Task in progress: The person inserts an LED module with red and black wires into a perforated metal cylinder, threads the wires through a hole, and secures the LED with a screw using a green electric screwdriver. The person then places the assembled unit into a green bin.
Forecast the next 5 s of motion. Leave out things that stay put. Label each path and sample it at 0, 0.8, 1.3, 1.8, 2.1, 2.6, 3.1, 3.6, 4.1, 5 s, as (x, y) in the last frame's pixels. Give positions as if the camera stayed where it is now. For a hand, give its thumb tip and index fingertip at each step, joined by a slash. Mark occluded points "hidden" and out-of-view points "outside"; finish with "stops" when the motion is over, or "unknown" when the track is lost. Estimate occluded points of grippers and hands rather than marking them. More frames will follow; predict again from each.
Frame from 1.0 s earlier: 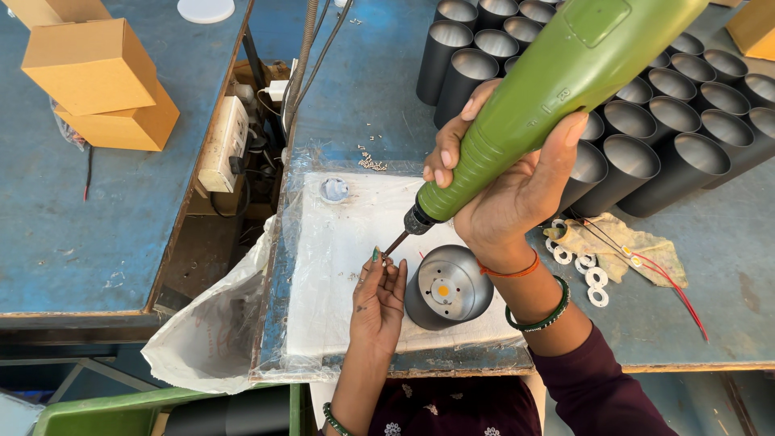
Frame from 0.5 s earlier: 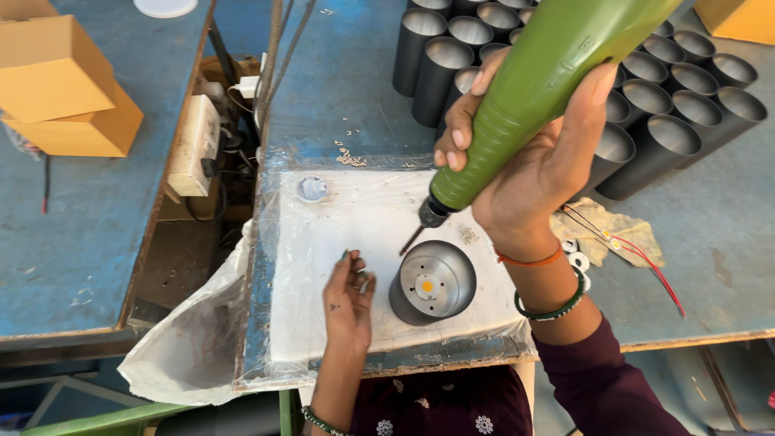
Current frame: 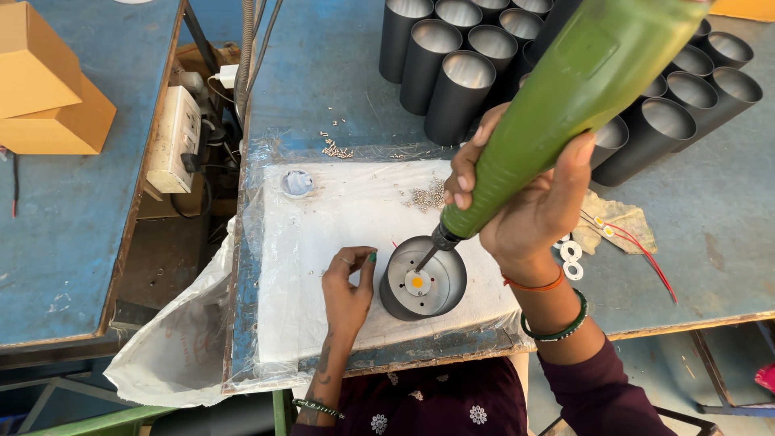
green electric screwdriver: (555, 103) (593, 81) (590, 95) (568, 124) (560, 132) (559, 167) (552, 137) (597, 216) (600, 220) (599, 200)
black metal cylinder with LED module: (423, 279) (423, 279) (423, 279) (424, 279) (425, 280) (432, 287) (432, 281) (440, 288) (439, 290) (441, 283)
left hand: (369, 259)/(372, 251) (410, 267)/(410, 261) (413, 276)/(410, 260) (393, 266)/(393, 229) (393, 267)/(397, 231) (397, 272)/(405, 242) (418, 283)/(402, 239) (453, 328)/(403, 259) (452, 330)/(401, 260) (454, 324)/(404, 255)
right hand: (607, 143)/(491, 154) (716, 116)/(536, 128) (691, 126)/(530, 135) (611, 172)/(500, 168) (596, 177)/(489, 170) (605, 206)/(482, 195) (603, 181)/(488, 183) (709, 259)/(531, 233) (713, 276)/(531, 240) (653, 257)/(519, 231)

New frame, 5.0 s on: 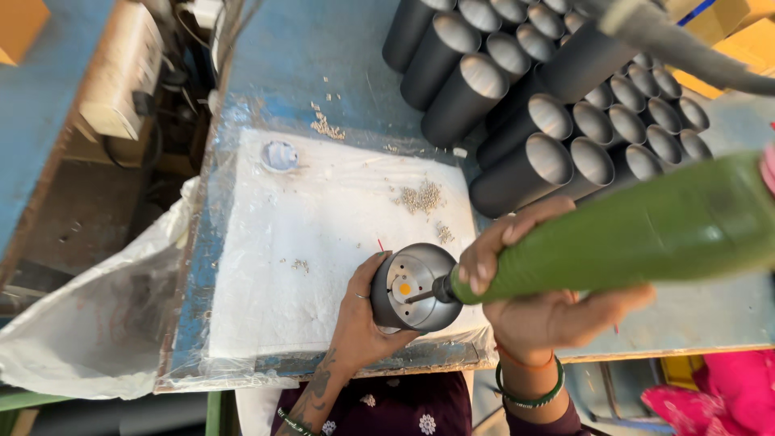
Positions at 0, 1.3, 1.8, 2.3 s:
black metal cylinder with LED module: (415, 288) outside outside hidden
left hand: (420, 330)/(382, 254) outside outside outside

